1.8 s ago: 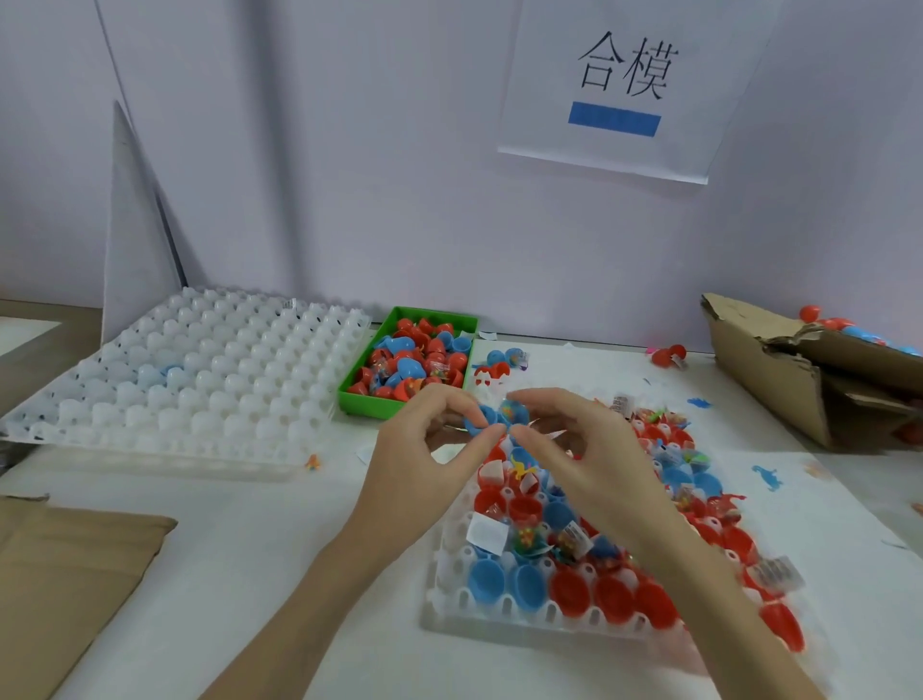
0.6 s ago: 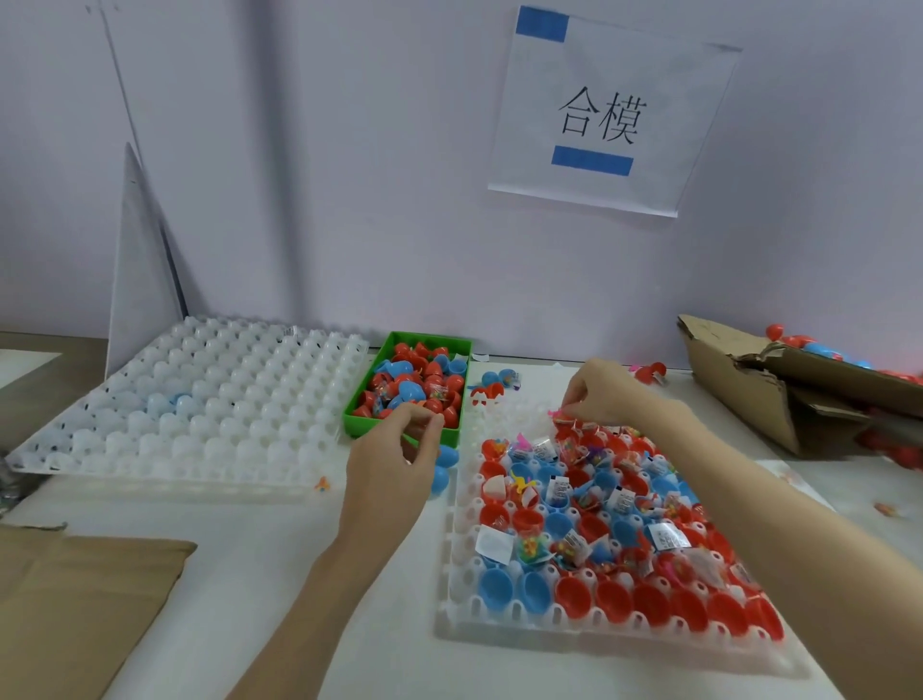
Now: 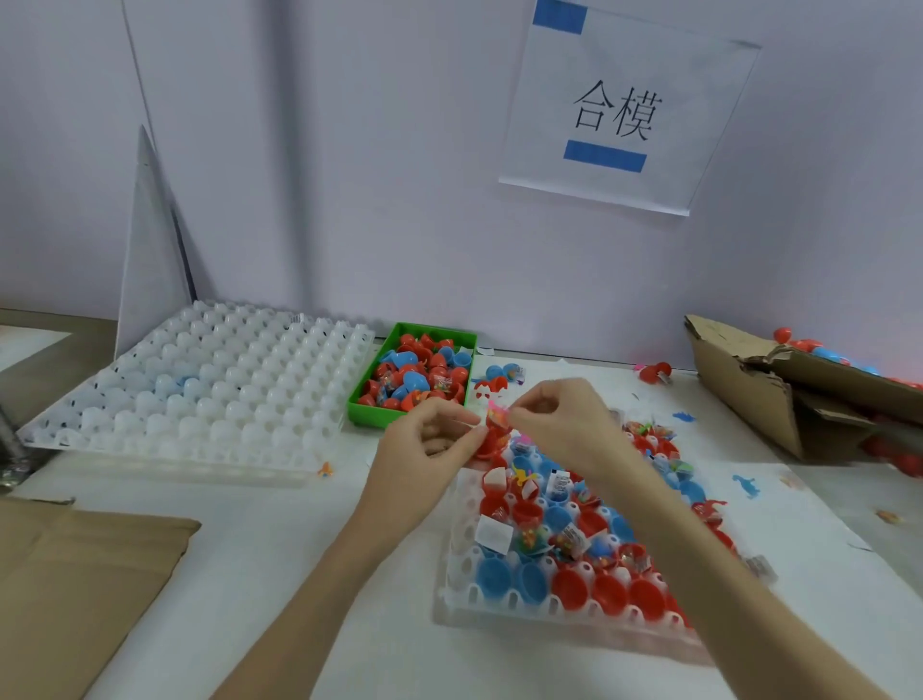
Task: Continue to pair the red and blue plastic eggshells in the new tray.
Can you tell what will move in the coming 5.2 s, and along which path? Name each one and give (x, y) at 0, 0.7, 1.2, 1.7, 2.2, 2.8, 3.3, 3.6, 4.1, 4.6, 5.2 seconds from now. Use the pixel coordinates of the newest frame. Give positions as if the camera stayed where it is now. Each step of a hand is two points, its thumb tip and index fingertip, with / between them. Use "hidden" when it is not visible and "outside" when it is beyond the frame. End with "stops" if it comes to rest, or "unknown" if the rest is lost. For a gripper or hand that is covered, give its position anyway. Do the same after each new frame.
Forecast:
red plastic egg with pink toy: (493, 436) (488, 448) (492, 443) (488, 427) (491, 435) (490, 428) (498, 438) (498, 427) (503, 424) (493, 431) (503, 414)
left hand: (484, 429)/(474, 419) (476, 441)/(487, 427) (480, 433)/(491, 425) (485, 435)/(483, 407) (482, 434)/(487, 407) (480, 429)/(484, 411) (482, 432)/(482, 427) (494, 436)/(494, 419) (499, 435)/(499, 427) (475, 416)/(480, 409) (495, 421)/(498, 384)
right hand: (501, 409)/(504, 418) (507, 421)/(501, 409) (519, 414)/(490, 403) (513, 439)/(491, 409) (490, 458)/(484, 396) (486, 443)/(506, 409) (491, 443)/(499, 420) (508, 426)/(509, 400) (515, 428)/(507, 403) (484, 443)/(490, 411) (503, 434)/(508, 399)

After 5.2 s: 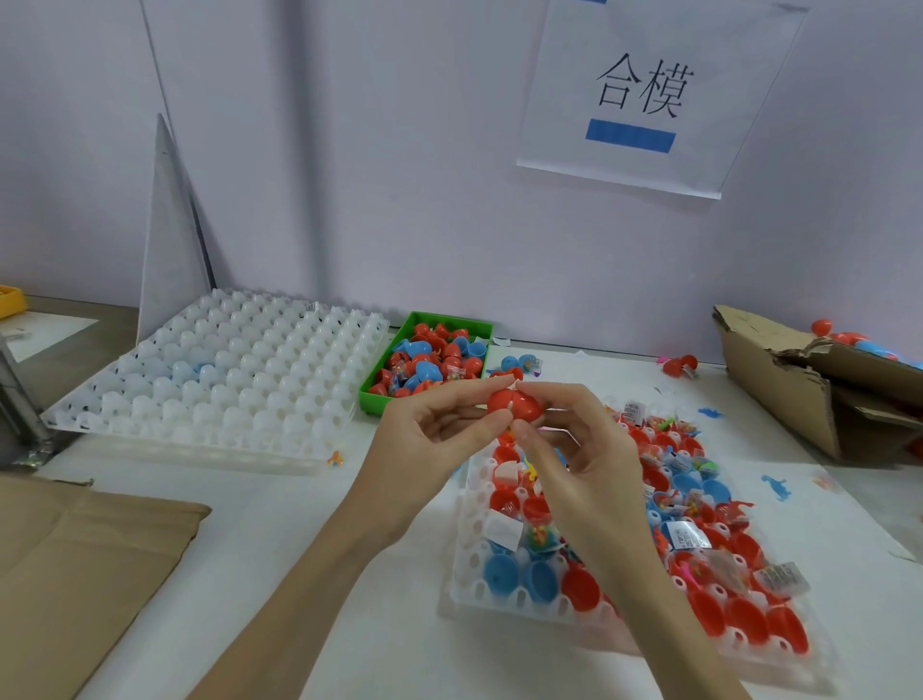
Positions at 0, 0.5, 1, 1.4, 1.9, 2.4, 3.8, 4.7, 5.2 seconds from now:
red plastic egg with pink toy: (513, 406) (513, 406) (508, 415) (506, 414) (531, 431) (533, 415) (768, 301) hidden hidden
red plastic egg with orange toy: (611, 423) (611, 423) (611, 423) (611, 423) (611, 423) (611, 423) (611, 423) (611, 422) (592, 395)
left hand: (504, 413)/(509, 374) (509, 411)/(500, 375) (505, 417)/(503, 401) (504, 407)/(504, 401) (533, 418)/(527, 414) (543, 434)/(521, 416) (488, 396)/(503, 399) (487, 404)/(506, 428) (540, 451)/(522, 405)
right hand: (513, 427)/(519, 390) (512, 425)/(519, 388) (512, 433)/(508, 390) (483, 445)/(511, 385) (517, 441)/(522, 398) (509, 432)/(526, 384) (766, 260)/(732, 277) (605, 403)/(607, 402) (591, 375)/(598, 384)

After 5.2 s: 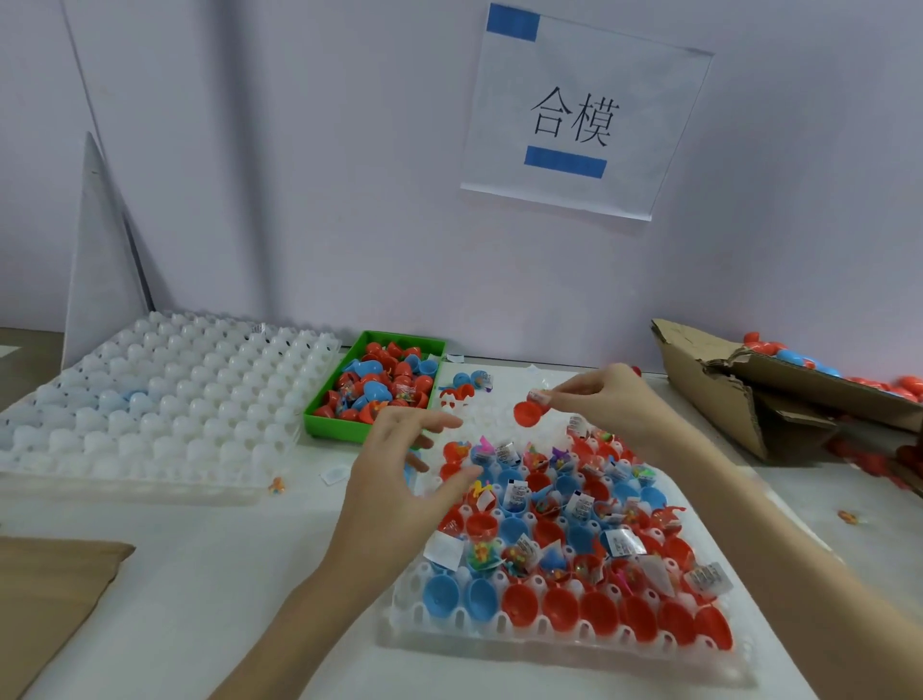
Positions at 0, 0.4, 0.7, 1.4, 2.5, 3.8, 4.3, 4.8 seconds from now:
red plastic egg with orange toy: (531, 410) (468, 462) (475, 457) (471, 462) (483, 465) (479, 459) (479, 455) (475, 452)
left hand: (479, 468)/(460, 423) (480, 472)/(470, 450) (479, 472)/(478, 432) (481, 477)/(480, 439) (488, 486)/(477, 430) (494, 476)/(478, 425) (489, 471)/(474, 413) (491, 468)/(471, 415)
right hand: (531, 390)/(540, 399) (488, 445)/(495, 450) (501, 447)/(502, 446) (484, 467)/(492, 452) (483, 455)/(499, 426) (496, 455)/(488, 431) (492, 454)/(488, 430) (488, 448)/(485, 426)

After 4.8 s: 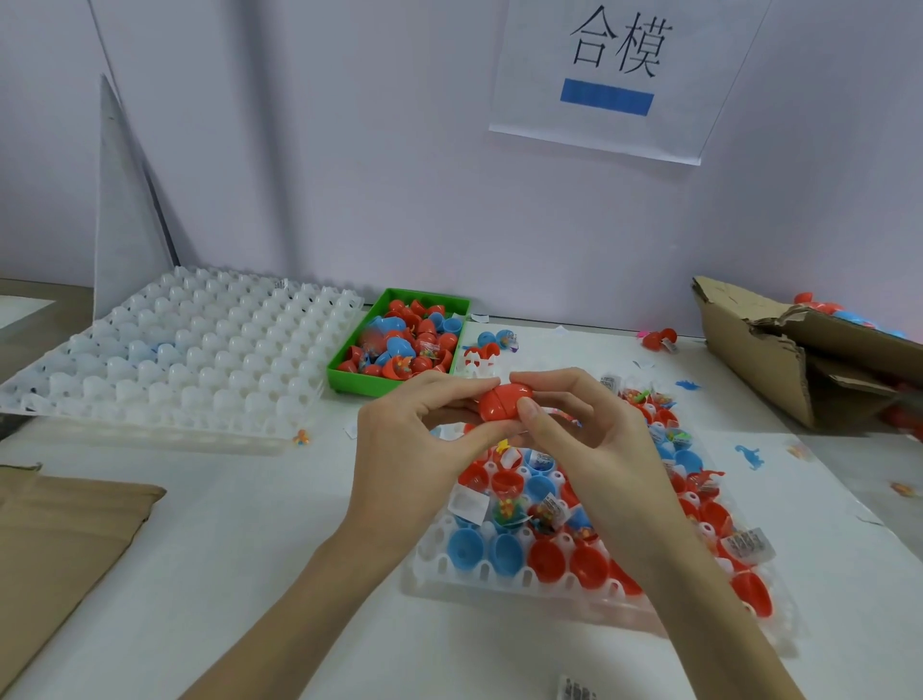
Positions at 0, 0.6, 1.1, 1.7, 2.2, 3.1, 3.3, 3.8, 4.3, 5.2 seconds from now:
red plastic egg with orange toy: (505, 403) (498, 408) (504, 397) (502, 400) (512, 397) (516, 391) (515, 390) (519, 390) (510, 393) (504, 395)
left hand: (520, 422)/(498, 367) (513, 423)/(490, 371) (517, 415)/(490, 377) (511, 414)/(498, 374) (497, 414)/(504, 369) (498, 408)/(505, 361) (498, 407)/(501, 361) (515, 408)/(511, 361) (508, 409)/(500, 367) (502, 412)/(495, 367)
right hand: (517, 401)/(514, 378) (499, 414)/(502, 384) (522, 399)/(513, 379) (516, 401)/(516, 377) (523, 397)/(523, 380) (531, 389)/(527, 369) (529, 391)/(526, 373) (543, 384)/(525, 377) (533, 388)/(516, 376) (517, 391)/(497, 377)

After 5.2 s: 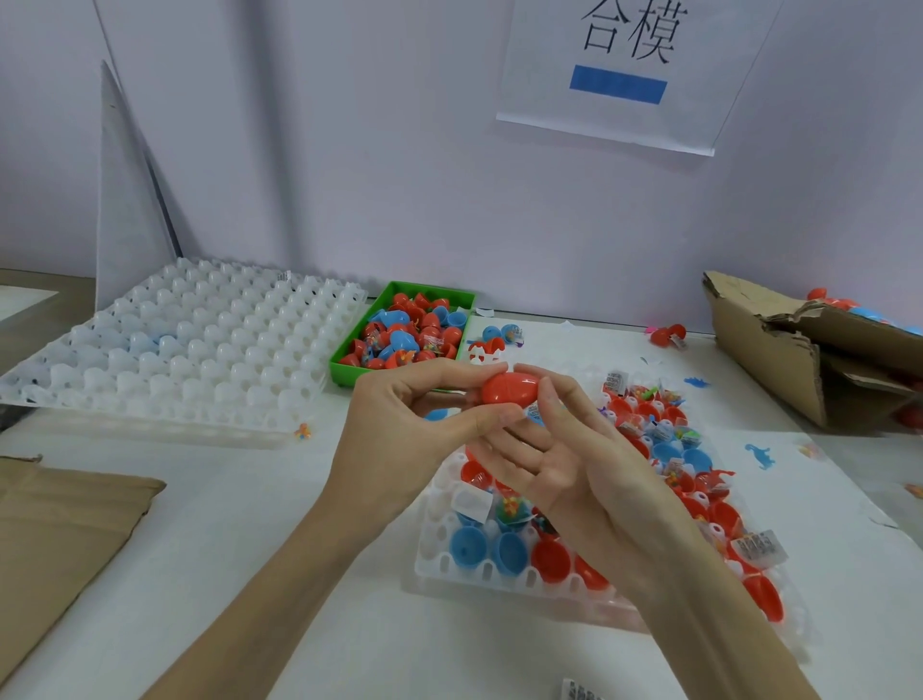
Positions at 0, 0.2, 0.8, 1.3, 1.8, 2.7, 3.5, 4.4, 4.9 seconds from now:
red plastic egg with orange toy: (509, 391) (513, 389) (498, 395) (509, 399) (509, 397) (524, 390) (519, 404) (521, 384) (527, 379)
left hand: (507, 409)/(500, 363) (504, 403)/(505, 357) (533, 417)/(527, 356) (493, 380)/(531, 375) (501, 384)/(532, 363) (525, 412)/(515, 357) (510, 426)/(510, 369) (520, 411)/(527, 350) (523, 404)/(532, 349)
right hand: (523, 388)/(503, 372) (528, 382)/(497, 373) (517, 396)/(465, 391) (530, 371)/(474, 381) (539, 372)/(474, 382) (552, 369)/(478, 383) (543, 379)/(477, 401) (547, 380)/(496, 358) (544, 384)/(519, 362)

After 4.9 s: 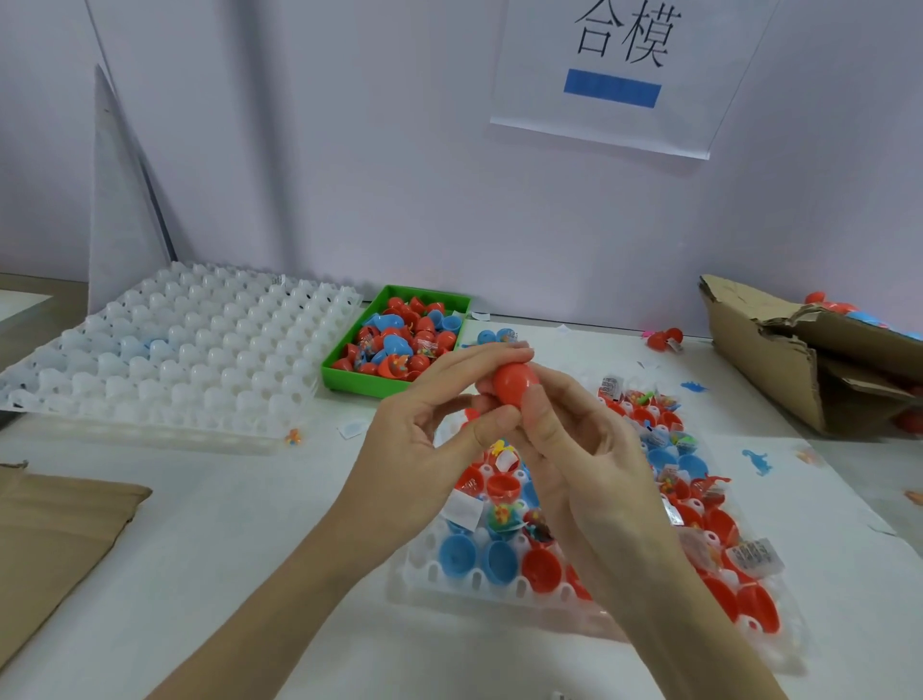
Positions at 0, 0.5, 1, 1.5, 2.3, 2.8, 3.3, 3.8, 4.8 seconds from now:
red plastic egg with orange toy: (515, 384) (509, 412) (501, 420) (492, 410) hidden hidden hidden hidden hidden
red plastic eggshell pair with white packet: (611, 394) (611, 394) (611, 394) (611, 394) (611, 394) (611, 394) (611, 394) (615, 399) (495, 423)
left hand: (511, 409)/(521, 353) (502, 404)/(506, 404) (499, 398)/(510, 407) (477, 379)/(495, 414) (401, 343)/(443, 392) (412, 358)/(441, 399) (420, 362)/(445, 406) (426, 363)/(453, 409) (517, 449)/(499, 415)
right hand: (530, 390)/(507, 367) (481, 430)/(503, 379) (474, 437)/(491, 378) (480, 428)/(485, 389) (635, 360)/(612, 356) (587, 386)/(569, 387) (610, 365)/(593, 365) (611, 384)/(609, 374) (504, 399)/(513, 399)

